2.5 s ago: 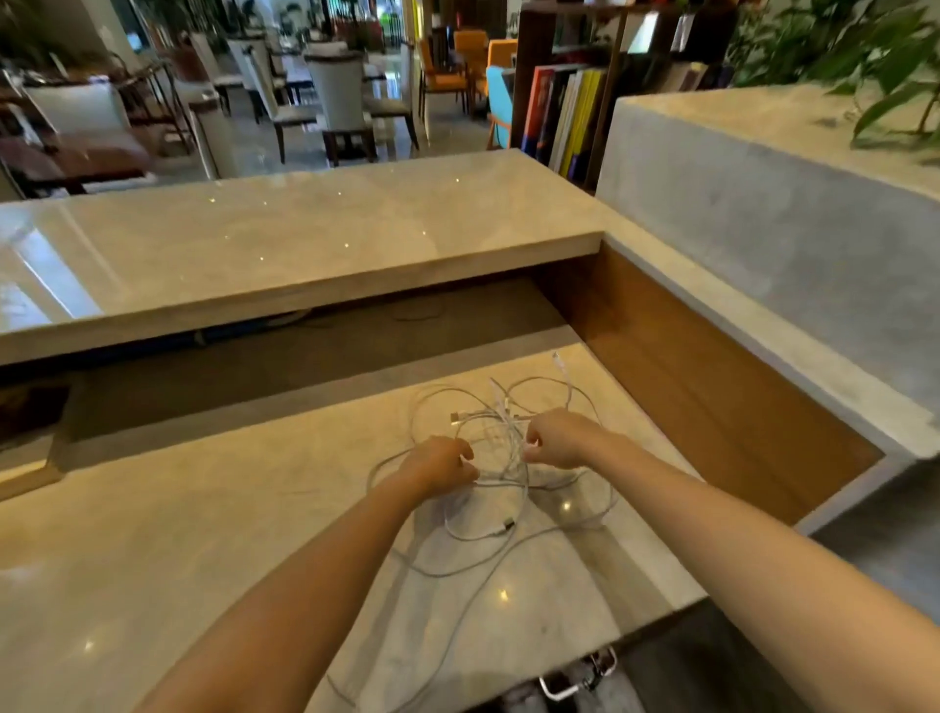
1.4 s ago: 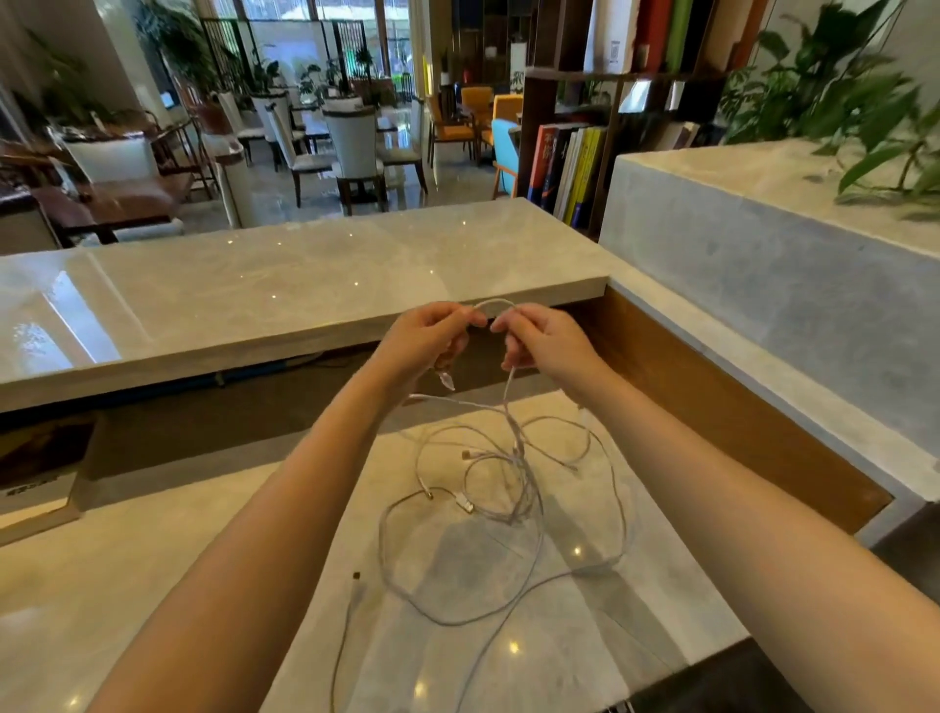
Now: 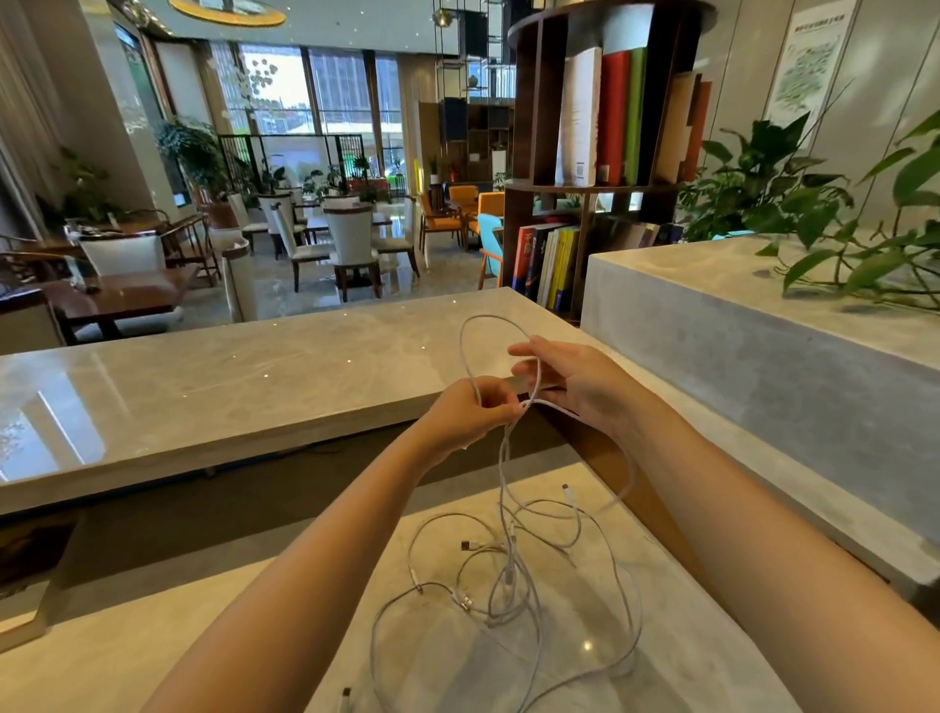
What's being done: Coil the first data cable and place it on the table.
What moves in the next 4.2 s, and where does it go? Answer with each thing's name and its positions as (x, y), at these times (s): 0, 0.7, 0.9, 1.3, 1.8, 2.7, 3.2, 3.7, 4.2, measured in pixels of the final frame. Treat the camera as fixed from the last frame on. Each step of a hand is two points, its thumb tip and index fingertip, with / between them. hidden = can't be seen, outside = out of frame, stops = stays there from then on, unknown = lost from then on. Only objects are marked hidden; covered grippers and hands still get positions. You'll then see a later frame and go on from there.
white data cable: (514, 419) (502, 439) (501, 456) (517, 436) (521, 448) (532, 432) (476, 472) (521, 420) (475, 444)
left hand: (524, 406)/(522, 412) (489, 400)/(493, 408) (481, 423)/(481, 427) (462, 458)/(459, 462) (435, 486)/(440, 476) (405, 400)/(417, 406) (485, 403)/(505, 409) (477, 376)/(505, 386) (476, 405)/(496, 396)
right hand: (531, 340)/(505, 352) (502, 443)/(486, 457) (524, 414)/(506, 423) (587, 360)/(568, 369) (571, 351)/(552, 365) (588, 448)/(576, 466) (481, 475)/(481, 481) (549, 384)/(533, 404) (483, 440)/(483, 440)

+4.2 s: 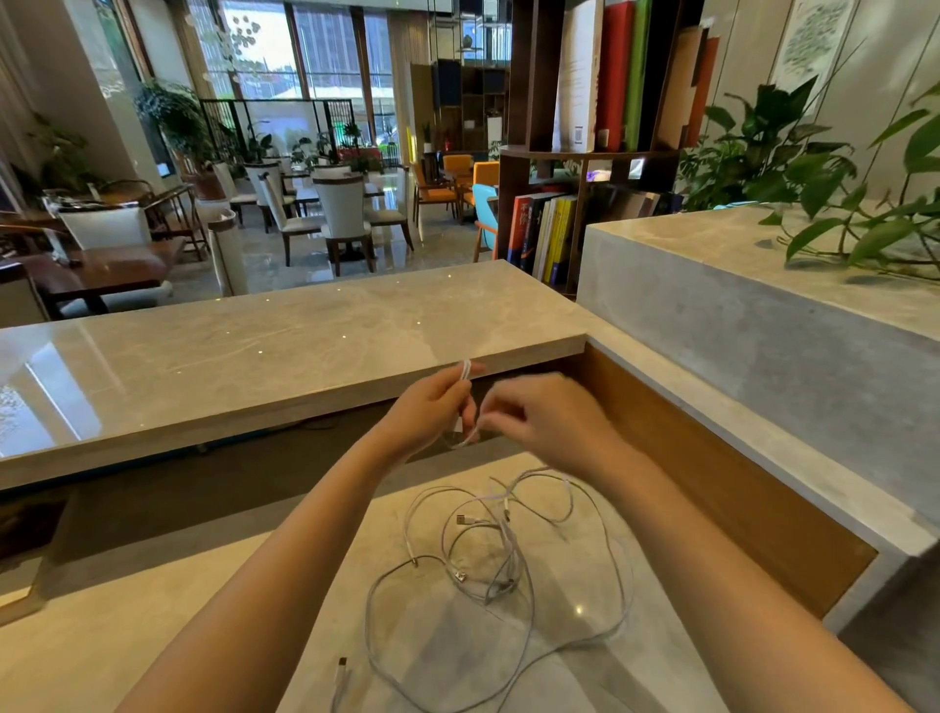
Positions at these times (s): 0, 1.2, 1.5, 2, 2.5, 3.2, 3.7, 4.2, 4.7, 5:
white data cable: (467, 419) (461, 349) (455, 408) (480, 390) (474, 404) (490, 418) (485, 415) (477, 419) (468, 421) (464, 413)
left hand: (469, 379)/(489, 370) (398, 306)/(406, 314) (454, 343)/(465, 365) (459, 351)/(467, 371) (445, 369)/(463, 385) (462, 388)/(477, 406) (453, 408)/(484, 397) (460, 429)/(477, 417) (461, 418)/(455, 417) (455, 405)/(461, 400)
right hand: (475, 415)/(475, 414) (524, 385)/(507, 407) (460, 418)/(457, 422) (490, 347)/(482, 394) (485, 379)/(486, 403) (486, 367)/(480, 397) (494, 367)/(497, 407) (486, 371)/(488, 414) (478, 376)/(472, 417) (478, 370)/(471, 411)

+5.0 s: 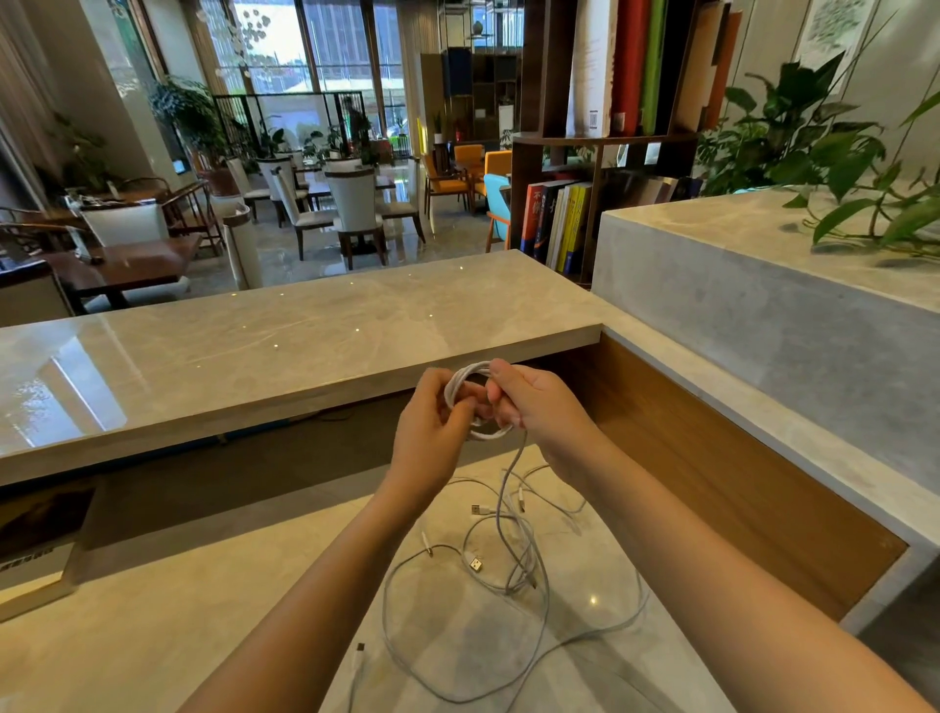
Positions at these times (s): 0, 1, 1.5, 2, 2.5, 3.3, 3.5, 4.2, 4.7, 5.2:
white data cable: (480, 403) (474, 407) (480, 413) (452, 406) (473, 406) (484, 408) (489, 414) (489, 426) (485, 453) (500, 474)
left hand: (471, 395)/(477, 390) (448, 377)/(469, 389) (461, 381)/(472, 393) (424, 372)/(432, 390) (444, 379)/(465, 385) (459, 387)/(473, 377) (469, 395)/(491, 386) (457, 403)/(486, 398) (464, 413)/(493, 418) (495, 450)/(510, 447)
right hand: (495, 359)/(488, 400) (488, 397)/(470, 410) (463, 404)/(469, 421) (507, 391)/(485, 408) (495, 438)/(490, 437) (498, 422)/(482, 417) (513, 415)/(494, 418) (515, 427)/(504, 427) (487, 413)/(481, 408) (476, 380)/(469, 381)

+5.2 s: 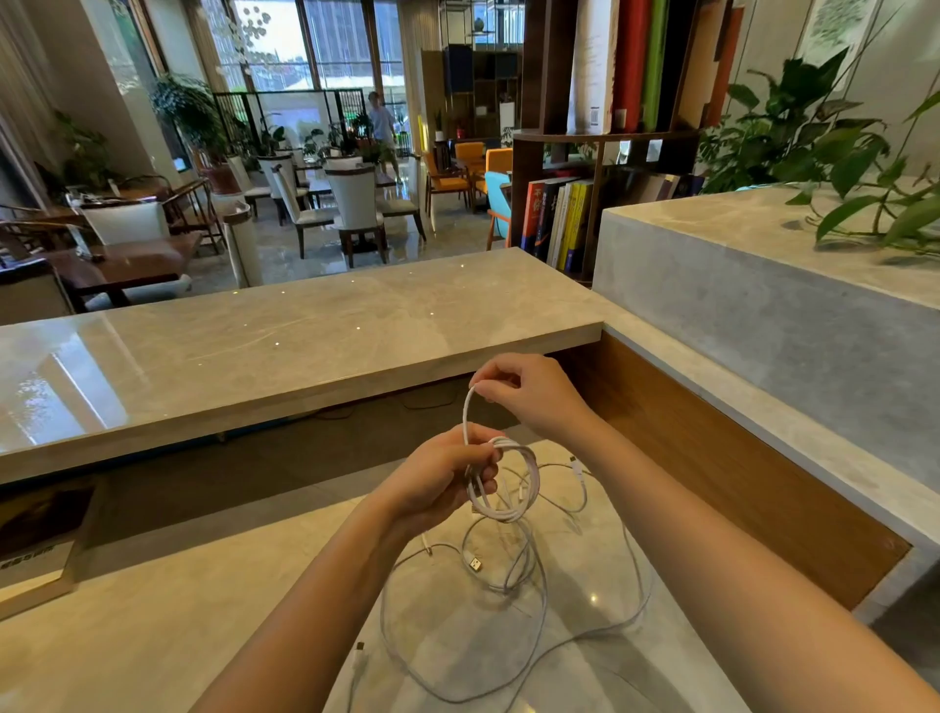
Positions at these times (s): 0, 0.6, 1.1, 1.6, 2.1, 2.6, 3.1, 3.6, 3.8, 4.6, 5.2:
white data cable: (499, 473) (481, 460) (468, 457) (463, 464) (463, 459) (464, 465) (449, 463) (451, 458) (451, 450) (469, 458) (463, 452)
left hand: (494, 450)/(509, 446) (466, 422)/(493, 425) (446, 415)/(474, 432) (473, 432)/(478, 447) (463, 427)/(470, 450) (472, 428)/(481, 444) (444, 426)/(460, 447) (442, 423)/(462, 438) (438, 417)/(461, 433) (460, 429)/(471, 438) (448, 421)/(462, 428)
right hand: (475, 379)/(468, 380) (479, 434)/(460, 417) (470, 418)/(464, 418) (465, 429)/(456, 445) (470, 438)/(456, 427) (462, 420)/(455, 421) (475, 463)/(466, 445) (478, 439)/(474, 441) (467, 436)/(460, 433) (475, 457)/(459, 452) (470, 444)/(452, 434)

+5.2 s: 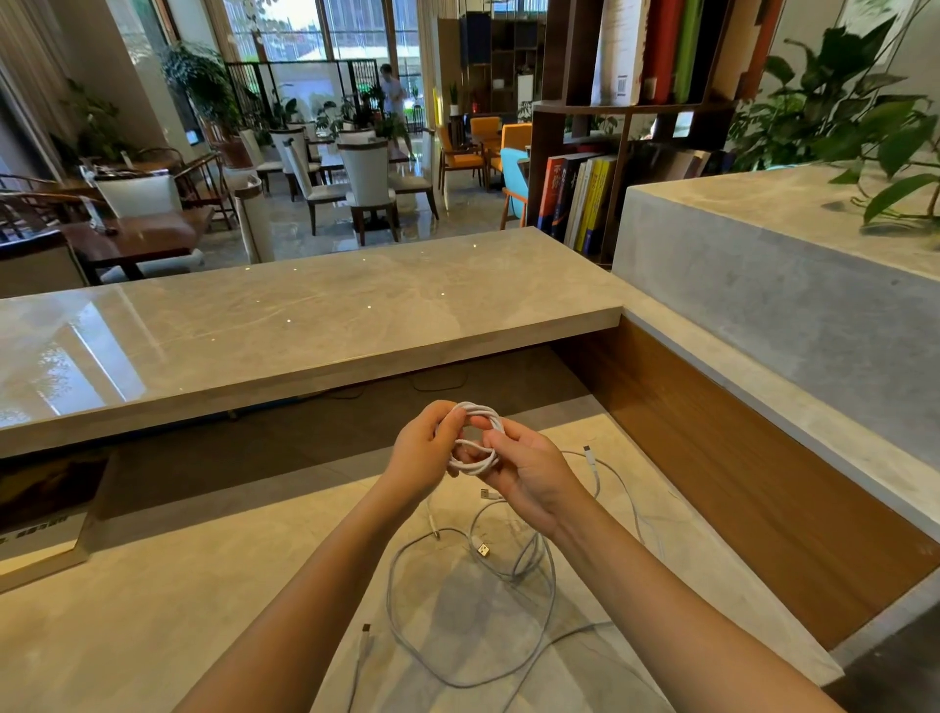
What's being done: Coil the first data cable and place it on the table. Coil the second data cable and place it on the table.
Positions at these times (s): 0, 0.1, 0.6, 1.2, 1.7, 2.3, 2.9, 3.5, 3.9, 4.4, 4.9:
white data cable: (474, 438) (474, 441) (481, 441) (472, 447) (470, 449) (395, 513) (316, 574) stops
light grey data cable: (555, 591) (555, 591) (555, 591) (555, 591) (555, 591) (555, 591) (555, 591) (511, 652) (555, 641) (592, 711) (655, 481)
left hand: (460, 406)/(474, 414) (461, 409)/(475, 421) (467, 413)/(482, 417) (459, 472)/(459, 437) (441, 459)/(458, 454) (378, 505)/(391, 497) (305, 568)/(298, 578) (453, 547)/(460, 516) (467, 534)/(464, 532) (436, 473)/(447, 464) (447, 362)/(469, 412)
right hand: (482, 431)/(463, 421) (482, 432)/(461, 422) (461, 453)/(465, 411) (478, 438)/(475, 425) (484, 446)/(475, 440) (423, 493)/(415, 497) (360, 583)/(362, 552) (524, 572)/(522, 571) (568, 551)/(558, 541) (464, 594)/(451, 628) (536, 308)/(513, 325)

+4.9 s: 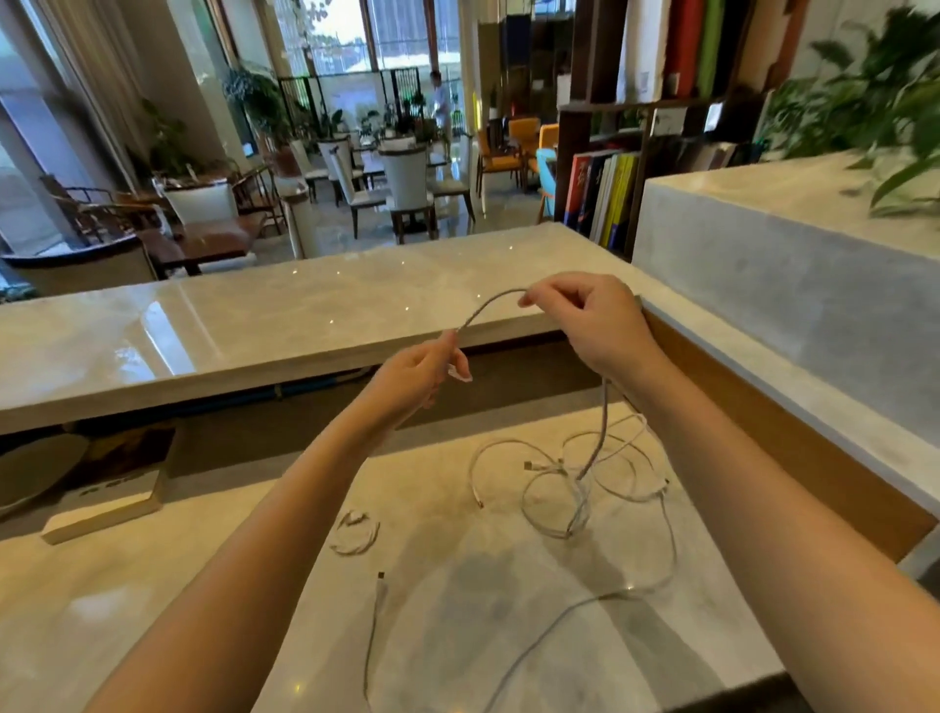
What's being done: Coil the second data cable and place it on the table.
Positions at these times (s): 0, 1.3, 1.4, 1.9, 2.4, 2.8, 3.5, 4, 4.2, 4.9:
light grey data cable: (602, 404) (474, 285) (437, 320) (409, 305) (413, 359) (450, 314) (411, 344) (442, 347) (439, 362) (434, 378)
left hand: (456, 329)/(476, 375) (363, 98)/(428, 92) (414, 156)/(448, 161) (428, 300)/(430, 342) (424, 291)/(422, 338) (416, 281)/(433, 300) (410, 256)/(436, 244) (430, 307)/(450, 338) (427, 308)/(440, 330) (406, 320)/(425, 333)
right hand: (531, 280)/(513, 296) (504, 324)/(485, 362) (466, 344)/(466, 379) (435, 307)/(431, 282) (436, 288)/(436, 321) (502, 284)/(488, 304) (454, 409)/(469, 405) (452, 295)/(458, 278) (453, 294)/(450, 336) (454, 332)/(440, 357)

